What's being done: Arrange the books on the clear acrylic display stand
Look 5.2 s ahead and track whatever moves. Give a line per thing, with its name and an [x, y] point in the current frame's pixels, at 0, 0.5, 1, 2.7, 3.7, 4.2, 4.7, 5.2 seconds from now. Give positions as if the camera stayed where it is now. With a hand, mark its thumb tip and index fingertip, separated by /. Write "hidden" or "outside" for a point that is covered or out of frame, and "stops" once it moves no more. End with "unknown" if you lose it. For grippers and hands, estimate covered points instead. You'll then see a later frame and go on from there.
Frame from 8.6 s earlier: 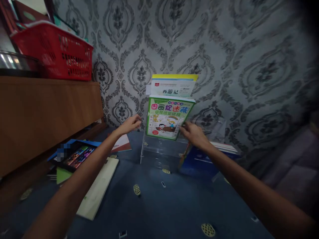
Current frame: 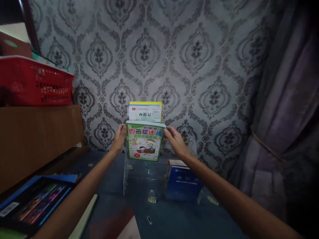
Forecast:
green picture puzzle book: [145, 142] [144, 141] [144, 141] [135, 159] stops
red-brown picture puzzle book: [119, 229] [119, 229] [119, 229] [119, 229] outside outside outside outside
left hand: [125, 125]/[129, 127] [133, 127]/[134, 129] [133, 127]/[133, 130] [124, 175]/[124, 165] outside outside outside [112, 205]/[108, 193]
right hand: [165, 128]/[160, 128] [156, 127]/[157, 134] [155, 127]/[157, 134] [144, 180]/[142, 171] outside outside outside outside

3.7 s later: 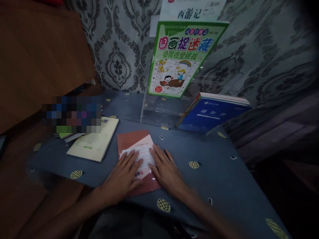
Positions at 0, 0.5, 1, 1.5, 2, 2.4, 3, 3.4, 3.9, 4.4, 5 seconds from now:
red-brown picture puzzle book: [137, 159] [137, 166] [142, 166] [150, 158] [151, 159] [151, 161] [151, 159] [148, 160] [152, 159] [157, 136] [196, 3]
left hand: [141, 179]/[142, 159] [118, 195]/[139, 183] [129, 178]/[139, 171] [137, 123]/[131, 116] [169, 180]/[169, 156] [149, 199]/[152, 166] [150, 197]/[152, 167] [140, 161]/[138, 147] [142, 147]/[146, 146] [141, 112]/[145, 113] [150, 5]/[154, 24]
right hand: [150, 163]/[148, 149] [153, 203]/[147, 179] [163, 176]/[155, 163] [165, 166]/[157, 160] [166, 162]/[160, 162] [162, 162]/[159, 154] [145, 149]/[147, 138] [152, 169]/[154, 155] [161, 165]/[169, 148] [179, 135]/[171, 126] [212, 44]/[212, 33]

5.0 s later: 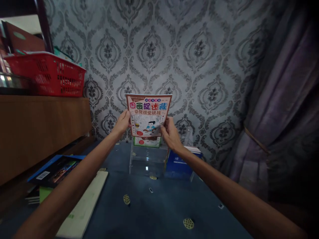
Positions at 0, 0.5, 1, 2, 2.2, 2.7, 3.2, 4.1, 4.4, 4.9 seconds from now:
red-brown picture puzzle book: [148, 116] [150, 119] [149, 123] [149, 130] stops
left hand: [130, 111]/[133, 116] [135, 115]/[137, 119] [136, 119]/[137, 122] [137, 125]/[136, 126] [137, 122]/[137, 125] [138, 121]/[137, 123] [139, 121]/[138, 123] [138, 121]/[137, 124] [138, 121]/[137, 124] [140, 121]/[137, 111]
right hand: [161, 126]/[160, 122] [162, 127]/[162, 123] [161, 128]/[160, 127] [160, 133]/[162, 131] [158, 127]/[160, 129] [161, 124]/[162, 126] [161, 116]/[160, 117] [158, 137]/[160, 139] [160, 132]/[161, 130] [162, 126]/[163, 122]

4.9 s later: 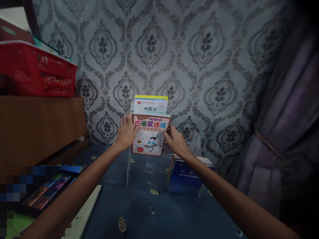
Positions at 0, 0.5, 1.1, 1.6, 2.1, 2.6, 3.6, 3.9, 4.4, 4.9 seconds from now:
pale green Three Kingdoms book: [82, 214] [82, 214] [82, 214] [82, 214] [82, 214] [82, 214] outside outside [56, 234] outside
left hand: [138, 125]/[134, 114] [139, 124]/[143, 113] [136, 124]/[141, 113] [133, 150]/[134, 134] [98, 212]/[98, 193] [92, 220]/[95, 198] outside outside outside outside
right hand: [164, 131]/[165, 126] [163, 133]/[159, 120] [158, 151]/[153, 147] [148, 174]/[142, 170] [131, 220]/[126, 212] [132, 222]/[126, 215] [129, 228]/[124, 221] outside outside outside

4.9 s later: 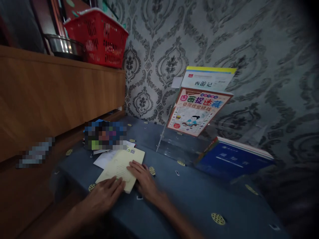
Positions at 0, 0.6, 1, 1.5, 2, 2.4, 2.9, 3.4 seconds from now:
pale green Three Kingdoms book: [122, 169] [126, 176] [128, 180] [147, 175] [157, 179] [163, 187] [160, 187] [160, 187]
left hand: [112, 190]/[125, 184] [110, 207]/[130, 194] [109, 210]/[132, 198] [120, 183]/[129, 176] [138, 161]/[138, 158] [164, 178]/[165, 167] [148, 172]/[149, 162] [141, 168]/[145, 162]
right hand: [136, 179]/[126, 168] [142, 177]/[134, 166] [144, 175]/[138, 165] [159, 173]/[158, 166] [177, 176]/[174, 170] [182, 185]/[183, 178] [185, 189]/[187, 182] [168, 180]/[167, 171]

